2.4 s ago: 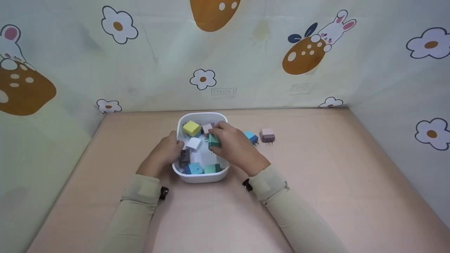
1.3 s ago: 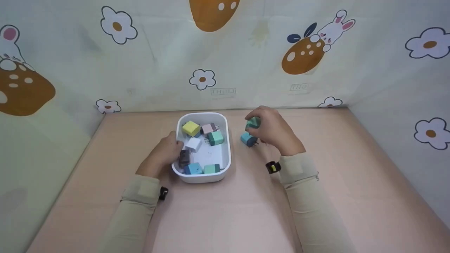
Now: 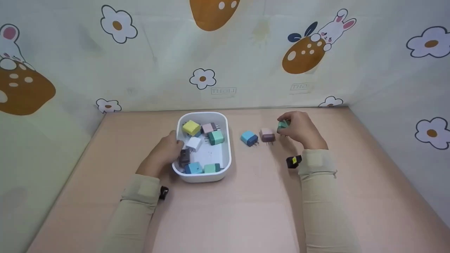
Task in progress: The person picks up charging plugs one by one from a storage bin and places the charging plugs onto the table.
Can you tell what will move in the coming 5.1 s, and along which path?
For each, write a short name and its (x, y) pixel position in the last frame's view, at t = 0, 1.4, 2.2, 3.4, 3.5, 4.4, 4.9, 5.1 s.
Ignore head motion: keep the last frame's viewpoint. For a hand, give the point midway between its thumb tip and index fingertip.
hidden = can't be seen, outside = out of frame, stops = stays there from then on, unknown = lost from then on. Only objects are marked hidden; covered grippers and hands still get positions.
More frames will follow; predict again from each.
right hand: (275, 129) (276, 137) (278, 136) (279, 135) (279, 134) (279, 124) (271, 121) (267, 121)

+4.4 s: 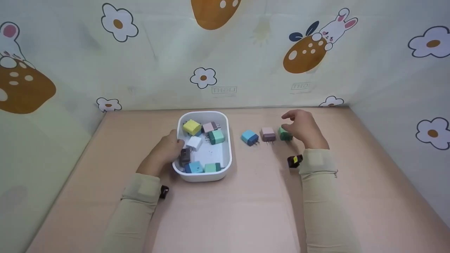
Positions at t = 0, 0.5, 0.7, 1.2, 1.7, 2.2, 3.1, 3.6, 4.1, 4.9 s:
right hand: (280, 124) (272, 121) (267, 121) (256, 123) (239, 128) (217, 144) (205, 165) stops

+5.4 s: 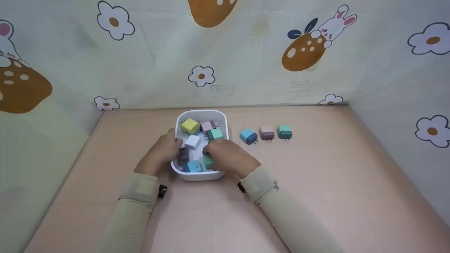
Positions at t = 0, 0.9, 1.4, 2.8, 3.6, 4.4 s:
green charging plug: (208, 162) (208, 149) (223, 135) (265, 111) (284, 109) (296, 114)
right hand: (205, 163) (203, 152) (216, 138) (260, 114) (280, 111) (291, 115)

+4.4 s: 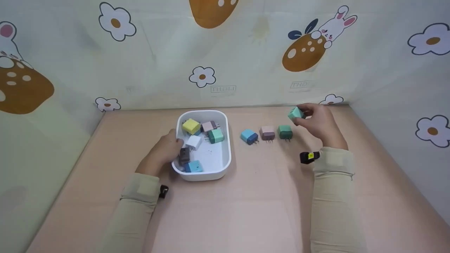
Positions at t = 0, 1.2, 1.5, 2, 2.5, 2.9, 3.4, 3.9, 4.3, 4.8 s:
green charging plug: (296, 114) (301, 126) (300, 130) stops
right hand: (292, 116) (298, 127) (298, 130) (296, 132) (298, 135) (298, 133) (298, 133) (300, 132) (302, 125) (298, 117)

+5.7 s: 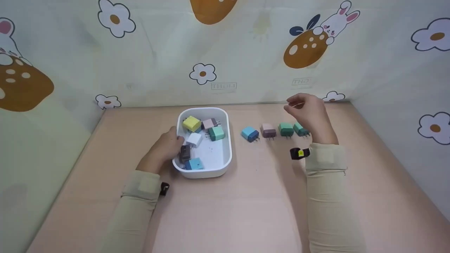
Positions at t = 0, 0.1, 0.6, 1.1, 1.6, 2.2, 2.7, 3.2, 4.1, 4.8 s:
blue charging plug: (195, 164) (195, 164) (195, 164) (195, 164) (195, 164) (195, 164) (195, 164) (194, 165) (203, 160) (211, 142)
right hand: (284, 107) (281, 107) (268, 107) (248, 114) (223, 130) (201, 148) (199, 162) (197, 165) (200, 162) (204, 145)

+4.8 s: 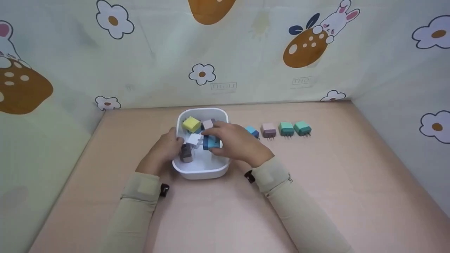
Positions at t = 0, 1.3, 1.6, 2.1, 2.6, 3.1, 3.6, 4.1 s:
blue charging plug: (211, 143) (249, 115) (258, 111) (267, 109) (276, 109) (279, 110) (283, 112) (292, 114)
right hand: (203, 146) (241, 117) (252, 113) (261, 111) (270, 110) (273, 110) (278, 112) (288, 114)

